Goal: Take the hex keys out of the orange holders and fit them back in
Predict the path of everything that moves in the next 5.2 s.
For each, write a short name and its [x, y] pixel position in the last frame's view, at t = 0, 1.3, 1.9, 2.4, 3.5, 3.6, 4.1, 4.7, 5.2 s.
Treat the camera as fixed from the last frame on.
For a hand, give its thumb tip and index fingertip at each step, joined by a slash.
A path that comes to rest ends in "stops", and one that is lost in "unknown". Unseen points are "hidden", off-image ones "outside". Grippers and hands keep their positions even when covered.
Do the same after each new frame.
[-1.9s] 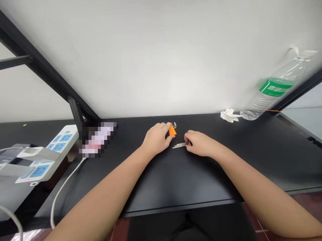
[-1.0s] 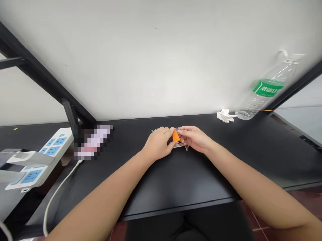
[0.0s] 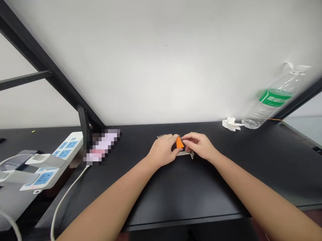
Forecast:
medium silver hex key: [183, 139] [186, 145] [187, 153] stops
medium-small silver hex key: hidden hidden [184, 138] [186, 140] [188, 151] [188, 152] [188, 152] [188, 152] hidden
small silver hex key: hidden hidden hidden hidden [182, 138] [185, 139] [186, 140] [189, 144] [186, 152]
right hand: [184, 140]/[182, 140] [194, 145]/[191, 147] [187, 140]/[185, 138] [192, 143]/[190, 141] [189, 148]/[189, 147] [188, 141]/[188, 141] [193, 144]/[191, 142] [195, 144]/[193, 144] [192, 151]/[190, 156]

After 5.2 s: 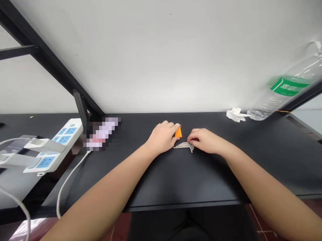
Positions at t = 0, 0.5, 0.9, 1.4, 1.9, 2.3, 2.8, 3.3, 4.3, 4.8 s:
orange hex key holder: [178, 132] [184, 135] [178, 132] [177, 130] [177, 129] [177, 128] [176, 127] [181, 133] [178, 129] [180, 133]
largest silver hex key: [183, 147] [183, 147] [183, 147] [183, 147] [183, 147] [189, 140] [191, 129] [191, 137] [186, 132] [186, 134]
large silver hex key: [184, 146] [184, 146] [184, 146] [184, 146] [184, 146] [184, 146] [184, 146] [186, 140] [189, 130] [188, 133]
smallest silver hex key: hidden [186, 128] [188, 130] [190, 139] hidden hidden hidden hidden hidden hidden
left hand: [178, 137]/[179, 127] [185, 142]/[185, 132] [176, 136]/[181, 127] [177, 134]/[179, 124] [177, 133]/[178, 123] [176, 133]/[178, 123] [177, 132]/[177, 123] [180, 137]/[181, 129] [177, 133]/[179, 124] [181, 136]/[181, 132]
right hand: [193, 141]/[190, 146] [191, 130]/[185, 131] [195, 134]/[195, 136] [194, 142]/[193, 142] [194, 143]/[194, 142] [195, 141]/[195, 145] [198, 130]/[194, 132] [187, 135]/[187, 133] [196, 133]/[193, 137] [183, 133]/[187, 132]

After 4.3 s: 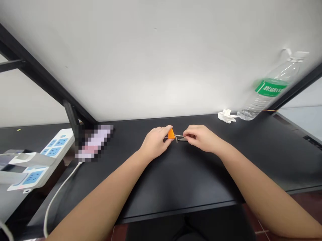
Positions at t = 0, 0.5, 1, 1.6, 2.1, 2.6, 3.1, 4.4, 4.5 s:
orange hex key holder: [171, 135] [174, 138] [172, 136] [172, 137] [175, 143] [174, 140] [174, 140] [171, 137] [173, 140]
left hand: [171, 138]/[173, 129] [174, 141]/[175, 137] [173, 141]/[173, 131] [173, 141]/[173, 131] [175, 145]/[174, 142] [173, 142]/[173, 138] [174, 144]/[173, 140] [171, 141]/[174, 132] [172, 141]/[175, 133]
right hand: [189, 137]/[186, 141] [176, 138]/[180, 136] [191, 144]/[191, 146] [189, 137]/[186, 139] [176, 139]/[180, 138] [177, 142]/[182, 141] [173, 147]/[181, 148] [184, 137]/[185, 140] [182, 134]/[185, 138]

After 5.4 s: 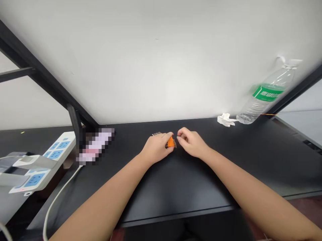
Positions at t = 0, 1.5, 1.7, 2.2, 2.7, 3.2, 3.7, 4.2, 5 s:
small silver hex key: hidden hidden hidden hidden hidden hidden hidden [188, 143] [181, 139]
right hand: [180, 138]/[178, 138] [186, 141]/[183, 145] [185, 142]/[182, 147] [185, 141]/[182, 143] [184, 139]/[184, 142] [182, 139]/[185, 142] [176, 138]/[181, 142] [192, 139]/[193, 141] [188, 145]/[187, 145]

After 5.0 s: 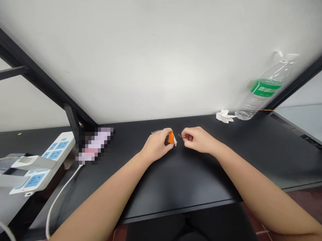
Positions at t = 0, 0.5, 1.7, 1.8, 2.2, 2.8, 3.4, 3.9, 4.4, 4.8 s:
orange hex key holder: [171, 138] [173, 139] [175, 142] [174, 142] [173, 141] [171, 140] [173, 140] [173, 141] [176, 142] [173, 144]
smallest silver hex key: hidden hidden hidden hidden hidden [186, 141] [179, 137] [179, 138] [178, 135] hidden
left hand: [170, 143]/[172, 133] [172, 144]/[174, 135] [175, 146]/[177, 138] [175, 145]/[176, 138] [174, 144]/[175, 137] [174, 144]/[175, 132] [174, 146]/[173, 136] [174, 145]/[174, 136] [177, 147]/[178, 140] [175, 147]/[173, 147]
right hand: [187, 141]/[186, 141] [185, 141]/[183, 143] [178, 138]/[181, 138] [178, 136]/[183, 137] [180, 140]/[184, 143] [193, 144]/[193, 145] [186, 141]/[185, 141] [186, 141]/[185, 141] [177, 135]/[180, 136] [176, 140]/[173, 141]

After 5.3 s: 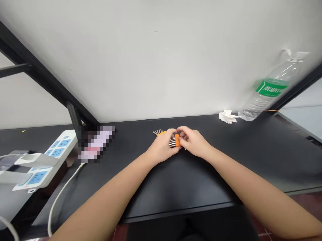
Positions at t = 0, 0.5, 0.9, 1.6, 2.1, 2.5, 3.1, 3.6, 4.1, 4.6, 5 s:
orange hex key holder: [177, 141] [175, 137] [172, 135] [173, 135] [174, 135] [171, 133] [175, 135] [174, 135] [172, 133] [175, 135] [175, 135]
large silver hex key: hidden hidden hidden [178, 137] [180, 137] [184, 136] hidden hidden [183, 140] [183, 140] hidden
medium-large silver hex key: hidden hidden hidden hidden hidden hidden [180, 135] [180, 135] [187, 135] [184, 137] hidden
left hand: [179, 147]/[179, 135] [175, 142]/[177, 135] [173, 140]/[173, 132] [174, 139]/[174, 130] [174, 139]/[176, 131] [171, 137]/[172, 128] [174, 138]/[176, 129] [173, 139]/[176, 130] [172, 137]/[172, 129] [174, 140]/[175, 132] [173, 140]/[176, 132]
right hand: [180, 139]/[176, 134] [179, 141]/[175, 136] [186, 140]/[184, 136] [181, 140]/[179, 136] [183, 141]/[181, 136] [192, 135]/[190, 135] [182, 137]/[181, 134] [180, 140]/[179, 136] [194, 135]/[194, 135] [187, 140]/[185, 138] [179, 138]/[180, 135]

